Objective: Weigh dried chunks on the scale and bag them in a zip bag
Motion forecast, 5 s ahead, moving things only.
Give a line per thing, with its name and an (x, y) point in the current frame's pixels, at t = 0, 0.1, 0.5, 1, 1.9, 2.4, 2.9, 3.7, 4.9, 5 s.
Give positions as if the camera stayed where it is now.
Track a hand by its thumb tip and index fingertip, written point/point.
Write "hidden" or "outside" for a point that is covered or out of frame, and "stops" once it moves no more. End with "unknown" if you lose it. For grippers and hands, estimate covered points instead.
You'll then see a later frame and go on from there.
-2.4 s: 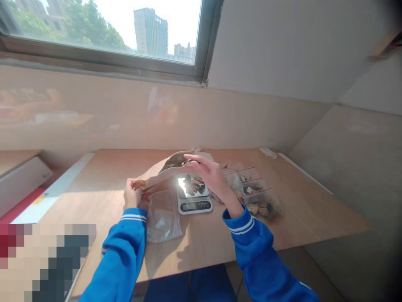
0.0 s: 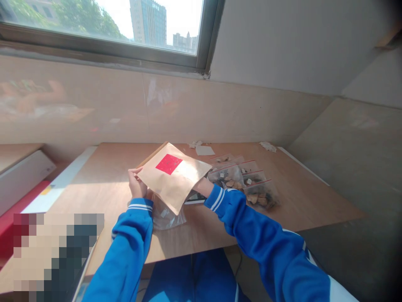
brown paper pouch with red label: (173, 174) (170, 175) (161, 174) (162, 170) (148, 149) (147, 149) (146, 154) (149, 156) stops
left hand: (149, 172)/(142, 171) (148, 172)/(140, 170) (144, 175)/(138, 172) (143, 179)/(139, 172) (142, 175)/(132, 175) (144, 175)/(135, 176) (145, 177)/(136, 173) (146, 178)/(138, 170) stops

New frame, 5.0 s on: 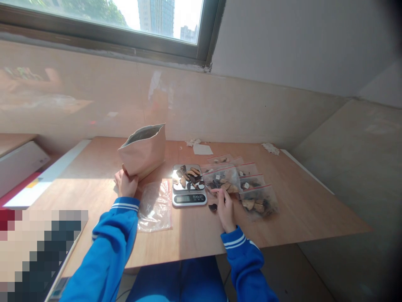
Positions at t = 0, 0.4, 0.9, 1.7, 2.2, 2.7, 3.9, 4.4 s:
brown paper pouch with red label: (143, 152) (144, 152) (146, 152) (146, 153) (148, 154) (148, 156) hidden (158, 169)
dark dried slice: (213, 208) (213, 208) (213, 208) (215, 211) (211, 179) (195, 167) hidden hidden
right hand: (221, 190)/(212, 191) (202, 185)/(197, 183) (178, 181)/(179, 178) (212, 209)/(206, 204) (204, 176)/(199, 173) (196, 165)/(190, 162) (202, 183)/(195, 176) (172, 165)/(165, 167)

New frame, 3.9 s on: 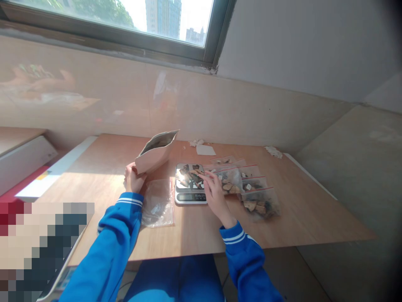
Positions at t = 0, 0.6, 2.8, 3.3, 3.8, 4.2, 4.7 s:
brown paper pouch with red label: hidden (162, 167) (170, 171) (157, 167) (163, 166) (159, 163) (160, 162)
right hand: (206, 182)/(198, 174) (178, 163)/(171, 164) unknown

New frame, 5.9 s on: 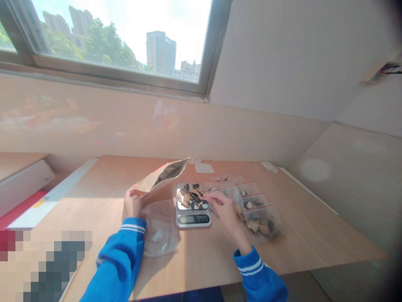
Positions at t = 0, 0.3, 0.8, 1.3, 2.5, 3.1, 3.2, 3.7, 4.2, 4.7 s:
brown paper pouch with red label: (161, 176) (162, 175) (163, 175) hidden (164, 176) (156, 172) (158, 172) (155, 168) stops
right hand: (208, 197)/(204, 197) (216, 208)/(212, 209) (216, 202)/(208, 199) (219, 203)/(212, 198) (224, 224)/(216, 220) (223, 231)/(218, 227) stops

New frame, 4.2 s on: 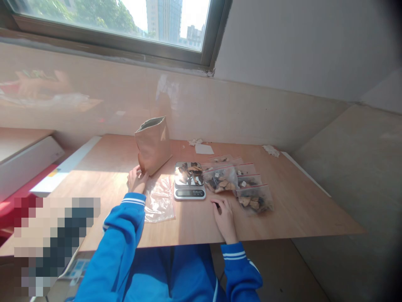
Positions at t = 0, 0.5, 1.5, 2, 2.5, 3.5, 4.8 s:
clear zip bag: (160, 199) (160, 194) (169, 200) (189, 201) (181, 192) (183, 192) (173, 182)
right hand: (215, 204)/(211, 202) (217, 204)/(213, 201) (205, 206)/(200, 202) (187, 211)/(191, 217) (181, 211)/(178, 212) (184, 208)/(183, 211) (189, 173)/(189, 170)

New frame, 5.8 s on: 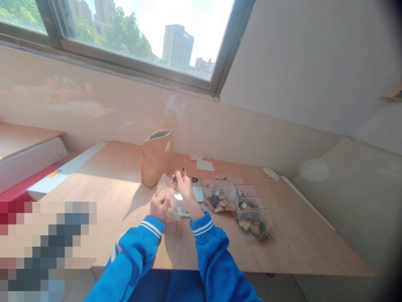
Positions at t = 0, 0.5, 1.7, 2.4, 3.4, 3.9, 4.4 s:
bunch of dried chunks: (180, 175) (170, 191) (166, 211) stops
left hand: (169, 193)/(169, 207) (166, 191)/(167, 206) (160, 190)/(162, 206) stops
right hand: (176, 169)/(173, 177) (170, 182)/(168, 188) (187, 189)/(182, 187) (192, 179)/(191, 177) (191, 183)/(189, 180) (177, 181)/(175, 179) (180, 184)/(178, 181)

